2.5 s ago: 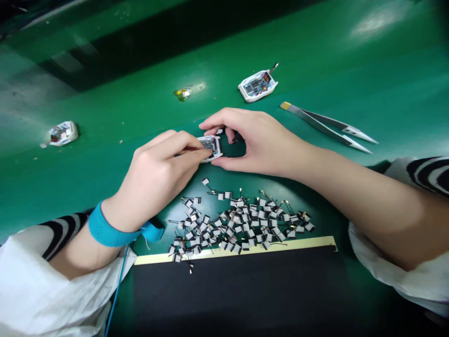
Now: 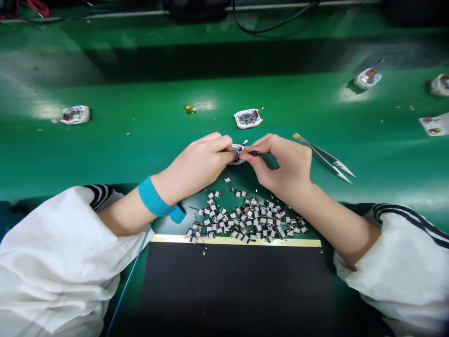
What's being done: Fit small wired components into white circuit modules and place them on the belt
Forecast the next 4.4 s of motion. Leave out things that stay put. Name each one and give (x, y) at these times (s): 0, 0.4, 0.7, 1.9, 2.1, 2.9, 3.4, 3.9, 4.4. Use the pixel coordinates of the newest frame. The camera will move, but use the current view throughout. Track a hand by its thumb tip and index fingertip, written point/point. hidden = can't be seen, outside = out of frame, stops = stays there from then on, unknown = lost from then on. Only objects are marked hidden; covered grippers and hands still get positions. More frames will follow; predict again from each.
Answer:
white circuit module: (237, 154) (229, 143) (232, 146) (235, 157) (233, 153) (239, 156) (238, 148) (230, 144) (225, 156)
left hand: (236, 157)/(227, 164) (229, 153)/(231, 155) (227, 155)/(233, 157) (235, 171)/(250, 130) (236, 165)/(248, 125) (236, 170)/(243, 125) (240, 164)/(238, 124) (238, 163)/(235, 127) (238, 174)/(236, 129)
right hand: (245, 153)/(250, 162) (254, 155)/(236, 155) (244, 178)/(234, 173) (242, 159)/(243, 157) (242, 153)/(242, 153) (241, 146)/(234, 148) (240, 137)/(237, 142) (238, 145)/(235, 148) (231, 147)/(236, 149)

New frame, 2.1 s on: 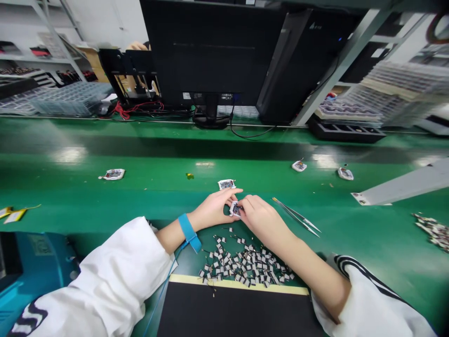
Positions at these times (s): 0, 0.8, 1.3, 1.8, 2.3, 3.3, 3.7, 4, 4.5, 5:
white circuit module: (236, 210) (240, 212) (240, 207) (235, 205) (232, 211) (148, 171) stops
white circuit module: (227, 184) (227, 184) (227, 184) (227, 184) (227, 184) (197, 190) (225, 181) (244, 216) (242, 219) (239, 218)
left hand: (238, 218)/(244, 193) (238, 221)/(242, 192) (241, 217)/(238, 191) (239, 217)/(237, 192) (239, 224)/(237, 193) (153, 164)/(147, 158) (228, 237)/(240, 238) (228, 224)/(235, 228) (219, 214)/(226, 215) (216, 208)/(224, 202)
right hand: (242, 210)/(242, 209) (241, 205)/(237, 205) (240, 199)/(239, 202) (239, 204)/(237, 206) (234, 205)/(238, 206) (200, 191)/(199, 182) (223, 180)/(226, 176) (245, 221)/(241, 208) (247, 212)/(241, 209) (248, 227)/(243, 206)

